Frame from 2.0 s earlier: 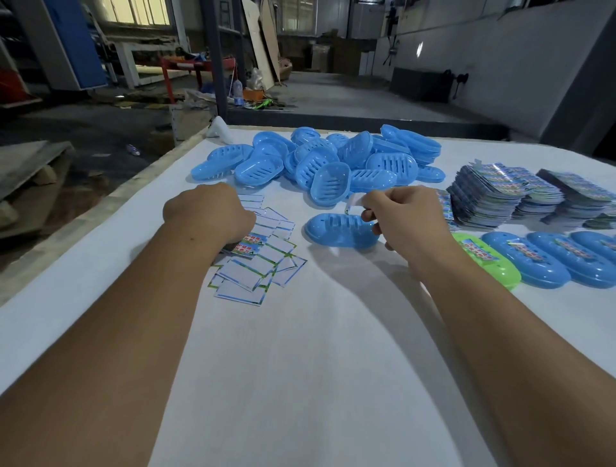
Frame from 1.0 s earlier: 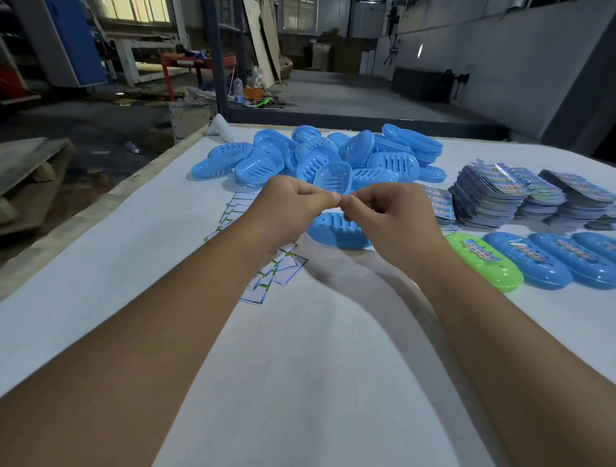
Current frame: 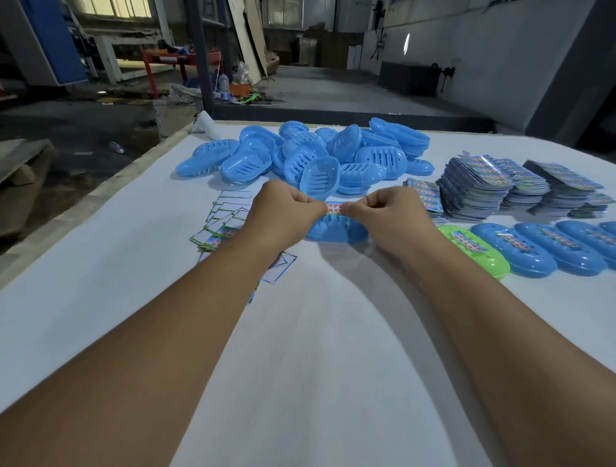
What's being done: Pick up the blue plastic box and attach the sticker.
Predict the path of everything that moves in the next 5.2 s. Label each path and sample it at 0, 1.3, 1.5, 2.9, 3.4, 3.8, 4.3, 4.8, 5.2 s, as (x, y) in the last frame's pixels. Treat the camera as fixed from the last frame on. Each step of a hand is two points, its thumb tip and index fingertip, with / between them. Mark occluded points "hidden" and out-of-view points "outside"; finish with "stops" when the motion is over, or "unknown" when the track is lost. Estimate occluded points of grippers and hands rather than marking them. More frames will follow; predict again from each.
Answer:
blue slotted plastic box: (336, 228) (336, 228) (336, 228) (389, 248) (431, 242) (473, 252) stops
blue slotted plastic box: (320, 177) (320, 177) (320, 177) (320, 177) (320, 177) (320, 177) (319, 176) (314, 182) (328, 211)
small colorful sticker: (334, 208) hidden hidden hidden hidden hidden (467, 244) stops
left hand: (322, 206)/(316, 217) (326, 206)/(310, 212) (326, 207)/(312, 215) (294, 180)/(286, 187) (296, 183)/(288, 188) (297, 190)/(288, 199) (297, 192)/(292, 196) (310, 211)/(297, 155) (328, 230)/(316, 191)
right hand: (343, 204)/(357, 220) (343, 210)/(358, 230) (342, 209)/(357, 225) (376, 240)/(402, 242) (437, 241)/(429, 213) (393, 225)/(382, 201) (314, 211)/(310, 189) (336, 174)/(335, 185) (350, 198)/(349, 209)

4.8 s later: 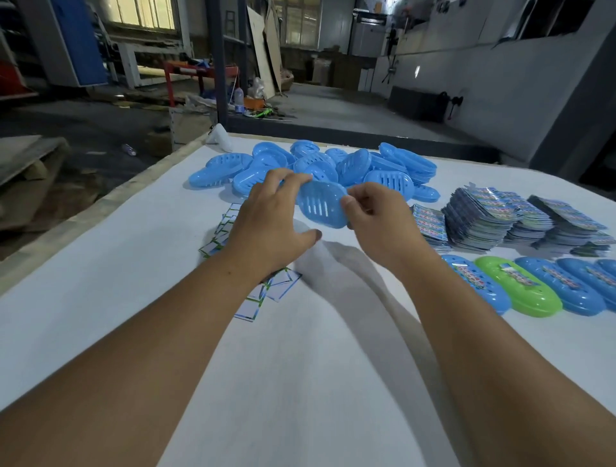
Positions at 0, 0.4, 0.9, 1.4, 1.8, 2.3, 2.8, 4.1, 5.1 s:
blue slotted plastic box: (323, 203) (335, 233) (334, 243) stops
small colorful sticker: hidden hidden hidden hidden hidden (269, 223) (329, 217) (323, 220) (335, 218)
small colorful sticker: hidden hidden hidden hidden hidden (264, 236) (332, 236) (325, 240) (306, 234)
sticker backing sheet: (234, 253) (234, 253) (234, 253) (234, 253) (228, 256) (271, 217) (332, 211) (325, 211) (309, 210)
left hand: (318, 231)/(309, 176) (334, 251)/(325, 211) (333, 249)/(327, 219) (263, 203)/(247, 206) (271, 248)/(244, 222) (276, 200)/(264, 178) (308, 207)/(297, 178) (318, 214)/(309, 185) (283, 207)/(284, 189)
right hand: (346, 197)/(344, 208) (358, 221)/(356, 232) (346, 233)/(364, 256) (352, 222)/(362, 235) (354, 224)/(359, 226) (338, 213)/(340, 209) (334, 210)/(335, 201) (328, 213)/(325, 230) (356, 216)/(349, 234)

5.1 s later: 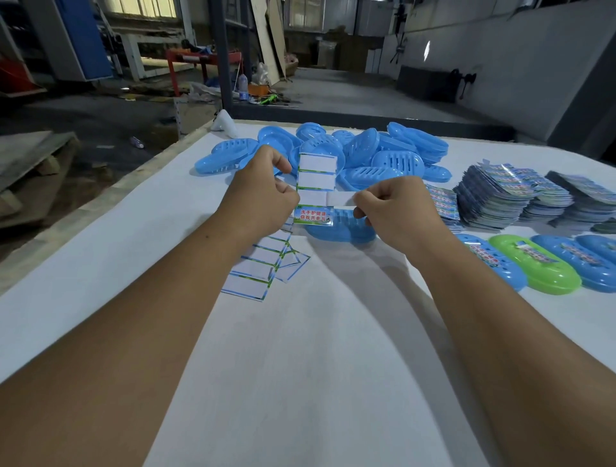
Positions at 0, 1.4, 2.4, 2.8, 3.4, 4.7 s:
small colorful sticker: (343, 199) (354, 198) (339, 201) (337, 197) (343, 198) (345, 218)
small colorful sticker: (314, 216) (271, 232) hidden hidden hidden hidden
sticker backing sheet: (316, 190) (276, 225) hidden hidden hidden (252, 217)
left hand: (289, 189)/(290, 171) (275, 204)/(270, 210) (337, 187)/(337, 199) (332, 179)/(325, 194) (337, 188)/(325, 204) (334, 212)/(317, 220)
right hand: (364, 196)/(357, 215) (371, 192)/(365, 212) (346, 190)/(348, 208) (347, 181)/(340, 203) (353, 193)/(365, 214) (354, 215)/(367, 228)

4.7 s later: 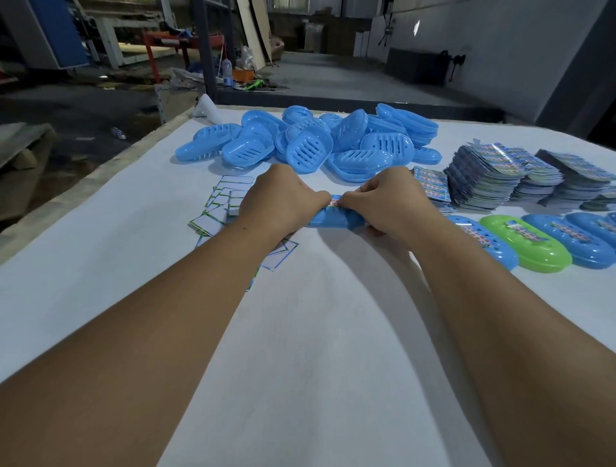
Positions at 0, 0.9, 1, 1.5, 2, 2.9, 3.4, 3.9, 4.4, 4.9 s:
blue slotted plastic box: (333, 214) (333, 214) (333, 214) (333, 214) (327, 208) (437, 233) (457, 235) (479, 237) stops
blue slotted plastic box: (362, 162) (362, 162) (362, 162) (362, 162) (362, 162) (362, 162) (362, 162) (362, 162) (361, 145) (330, 155)
small colorful sticker: (334, 202) (332, 202) (332, 202) (331, 202) (330, 201) (435, 227) (453, 229) (473, 231) stops
left hand: (322, 197)/(305, 205) (330, 187)/(306, 182) (328, 185)/(306, 181) (284, 158)/(275, 167) (290, 164)/(280, 166) (297, 170)/(286, 166) (292, 173)/(284, 178) (278, 177)/(272, 179) (281, 175)/(278, 179) (279, 156)/(276, 164)
right hand: (343, 198)/(357, 211) (336, 188)/(363, 195) (338, 188)/(364, 204) (347, 186)/(342, 190) (317, 217)/(344, 203) (410, 227)/(461, 219) (407, 213)/(414, 202) (361, 188)/(371, 161) (367, 158)/(363, 155) (336, 141)/(349, 180)

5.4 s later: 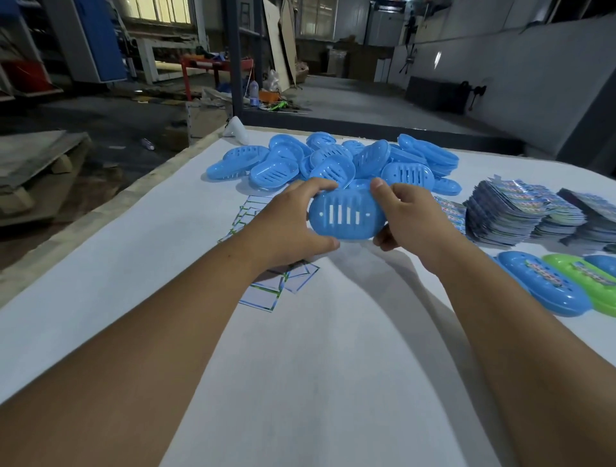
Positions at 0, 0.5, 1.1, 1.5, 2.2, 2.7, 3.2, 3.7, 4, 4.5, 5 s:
blue slotted plastic box: (346, 214) (346, 236) stops
small colorful sticker: hidden hidden hidden hidden (334, 208) (338, 206) (338, 209) (346, 206) (348, 209) (357, 204) (348, 210)
sticker backing sheet: hidden hidden (277, 223) (278, 220) (335, 179) (341, 179) (337, 181) (337, 183) (325, 184) (287, 224) hidden
left hand: (340, 243)/(337, 184) (334, 251)/(333, 210) (290, 233)/(259, 214) (285, 233)/(265, 208) (321, 189)/(316, 180) (325, 200)/(319, 176) (339, 201)/(324, 181) (316, 201)/(310, 183) (301, 198)/(301, 188) (273, 209)/(265, 209) (348, 203)/(345, 212)
right hand: (375, 178)/(370, 206) (350, 257)/(361, 236) (345, 230)/(370, 212) (345, 232)/(367, 214) (342, 204)/(347, 192) (348, 199)/(352, 188) (334, 197)/(338, 213) (352, 199)/(353, 217) (361, 205)/(361, 220) (364, 201)/(365, 205) (352, 203)/(358, 220)

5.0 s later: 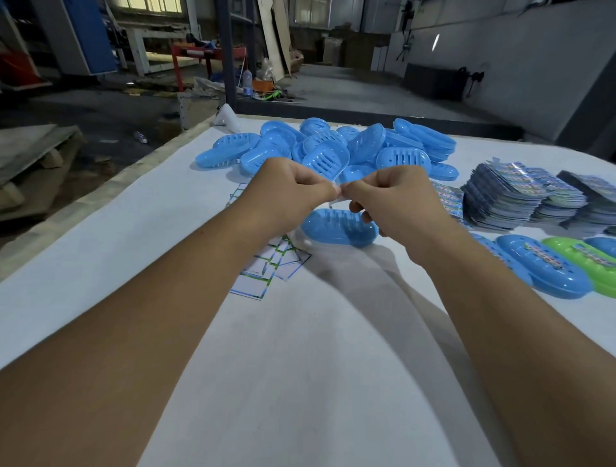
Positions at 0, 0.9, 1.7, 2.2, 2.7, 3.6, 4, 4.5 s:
small colorful sticker: (340, 195) (338, 189) (339, 210) (342, 216) (342, 218) stops
left hand: (340, 187)/(337, 197) (334, 173)/(321, 184) (334, 207)/(324, 214) (332, 211)/(317, 217) (333, 214)/(314, 218) (339, 207)/(319, 213) (310, 179)/(302, 182) (313, 180)/(301, 177)
right hand: (344, 187)/(350, 205) (350, 177)/(355, 201) (348, 205)/(371, 227) (352, 212)/(371, 228) (350, 216)/(369, 227) (347, 207)/(372, 217) (373, 189)/(380, 203) (324, 239)/(332, 199)

